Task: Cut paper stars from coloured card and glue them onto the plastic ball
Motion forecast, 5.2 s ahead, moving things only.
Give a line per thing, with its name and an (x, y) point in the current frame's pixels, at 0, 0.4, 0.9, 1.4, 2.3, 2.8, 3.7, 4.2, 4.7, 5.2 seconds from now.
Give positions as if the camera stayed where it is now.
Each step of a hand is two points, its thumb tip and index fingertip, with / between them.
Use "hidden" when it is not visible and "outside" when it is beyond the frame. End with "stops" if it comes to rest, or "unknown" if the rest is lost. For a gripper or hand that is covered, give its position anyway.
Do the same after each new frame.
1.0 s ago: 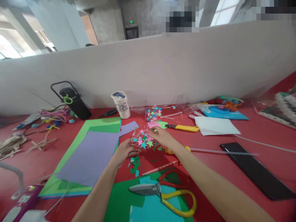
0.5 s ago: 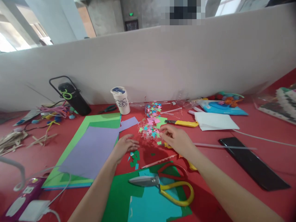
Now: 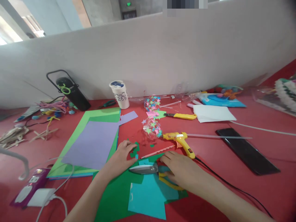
pink pencil: (158, 152) (158, 152) (158, 152) (148, 151) (212, 133) (201, 134) (128, 163) (114, 167) (108, 147) (119, 149)
scissors with red and yellow handles: (158, 169) (158, 170) (158, 162) stops
purple card sheet: (92, 144) (92, 144) (92, 144) (92, 144) (92, 144) (92, 144) (87, 140) (88, 139) (82, 143) (83, 143)
left hand: (135, 158)/(139, 147) (139, 153)/(141, 146) (139, 158)/(141, 156) (139, 158)/(141, 161) (139, 144)/(139, 149) (129, 141)/(131, 138) (99, 143)/(104, 139) (95, 149)/(104, 137) (101, 157)/(100, 143) (95, 152)/(102, 150)
right hand: (168, 170)/(162, 165) (174, 173)/(161, 165) (171, 166)/(164, 163) (152, 152)/(151, 146) (187, 132)/(189, 135) (188, 132)/(184, 132) (126, 164)/(125, 164) (111, 168)/(112, 166) (103, 150)/(100, 149) (114, 152)/(114, 147)

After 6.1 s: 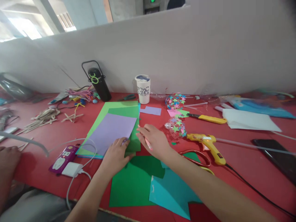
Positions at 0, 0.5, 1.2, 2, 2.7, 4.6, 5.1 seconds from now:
pink pencil: (146, 140) (146, 145) (141, 143) (137, 133) (143, 150) hidden hidden
large blue card sheet: hidden hidden hidden hidden (135, 133) (247, 78) (277, 160)
purple card sheet: (109, 133) (109, 133) (109, 133) (106, 130) (103, 132) hidden (111, 138)
left hand: (130, 152)/(130, 141) (134, 154)/(131, 143) (131, 151)/(128, 143) (117, 144)/(125, 136) (130, 153)/(122, 135) unknown
right hand: (138, 134)/(138, 134) (140, 145)/(140, 143) (130, 142)/(131, 138) (134, 136)/(133, 134) (130, 142)/(130, 141) unknown

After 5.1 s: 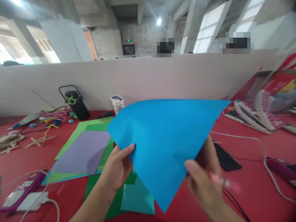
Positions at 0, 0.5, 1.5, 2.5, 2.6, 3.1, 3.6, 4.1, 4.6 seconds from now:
pink pencil: (224, 183) (198, 166) (184, 158) (189, 135) (187, 136) (171, 141) stops
scissors with red and yellow handles: (149, 163) (149, 163) (149, 163) (149, 163) (149, 163) (149, 163) (149, 163) (177, 176) (167, 171)
large blue card sheet: (164, 141) (191, 141) (133, 104) (131, 111) (131, 110) (126, 110) (120, 110) (127, 111) (126, 96)
yellow hot glue gun: hidden hidden (169, 141) (187, 131) (188, 135) stops
left hand: (135, 144)/(135, 135) (148, 156)/(148, 153) (116, 140)/(115, 132) (120, 140)/(119, 137) (119, 140)/(119, 136) (112, 145)/(111, 138) (107, 150)/(106, 142) (119, 148)/(116, 141) (126, 138)/(125, 133)

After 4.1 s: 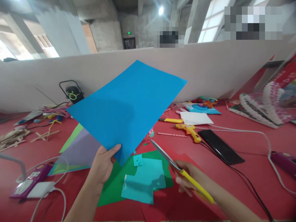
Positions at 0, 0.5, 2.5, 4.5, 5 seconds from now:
scissors with red and yellow handles: (178, 168) (168, 163) hidden hidden (165, 174)
large blue card sheet: (127, 105) (126, 90) (153, 128) hidden (166, 150)
left hand: (120, 142)/(117, 135) (127, 131)/(125, 127) (155, 157)/(159, 150) unknown
right hand: (170, 178)/(173, 175) (165, 173)/(164, 176) unknown

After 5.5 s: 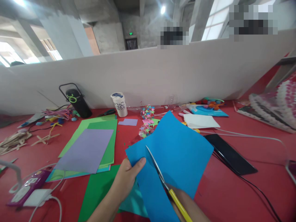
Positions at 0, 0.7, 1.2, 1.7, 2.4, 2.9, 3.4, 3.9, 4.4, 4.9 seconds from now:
scissors with red and yellow handles: (166, 186) (167, 177) (179, 163) (202, 159) (189, 156) (165, 165) (158, 163) (179, 150) (165, 153) (159, 152)
large blue card sheet: (169, 159) (171, 161) (181, 164) (175, 142) (130, 143) (105, 144) (99, 145) stops
blue card strip: hidden hidden (160, 185) (180, 174) (168, 170) (159, 181) (160, 179) (155, 163) (165, 174) (169, 166)
left hand: (145, 156)/(147, 154) (146, 159)/(147, 156) (145, 153)/(147, 164) (144, 154)/(143, 153) unknown
right hand: (157, 200)/(157, 203) (160, 180)/(169, 193) (168, 181)/(176, 180) (185, 172)/(194, 175) (174, 169)/(181, 172) (167, 180)/(166, 177) (160, 171)/(162, 167) (173, 154)/(177, 155) (171, 158)/(167, 153) (176, 139)/(175, 134)

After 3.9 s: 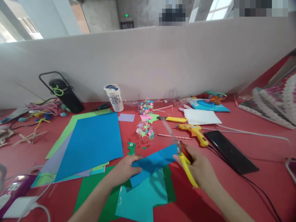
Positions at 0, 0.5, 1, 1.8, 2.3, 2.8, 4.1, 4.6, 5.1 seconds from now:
clear plastic ball with paper stars: (145, 131) (145, 131) (145, 131) (145, 131) (142, 132) (142, 133) (140, 122) (142, 122) (142, 122)
pink pencil: (175, 136) (175, 136) (175, 136) (191, 145) (189, 149) (190, 149) (188, 151) (185, 146) (176, 155)
scissors with red and yellow handles: (181, 151) (164, 153) (158, 151) stops
blue card strip: (154, 163) (164, 176) (169, 167) stops
left hand: (142, 169)/(149, 160) (137, 171)/(148, 164) (145, 165)/(150, 165) (137, 141)/(139, 135) (136, 131)/(137, 127) (133, 129)/(135, 126) (135, 121)/(135, 118) (130, 132)/(131, 126) (149, 152)/(149, 151)
right hand: (175, 155)/(178, 156) (171, 157)/(166, 152) (176, 136)/(175, 131) (182, 139)/(176, 138) (181, 140)/(175, 139) (180, 139)/(176, 138) (178, 140)/(173, 140) (178, 141)/(174, 139) (170, 149)/(167, 148)

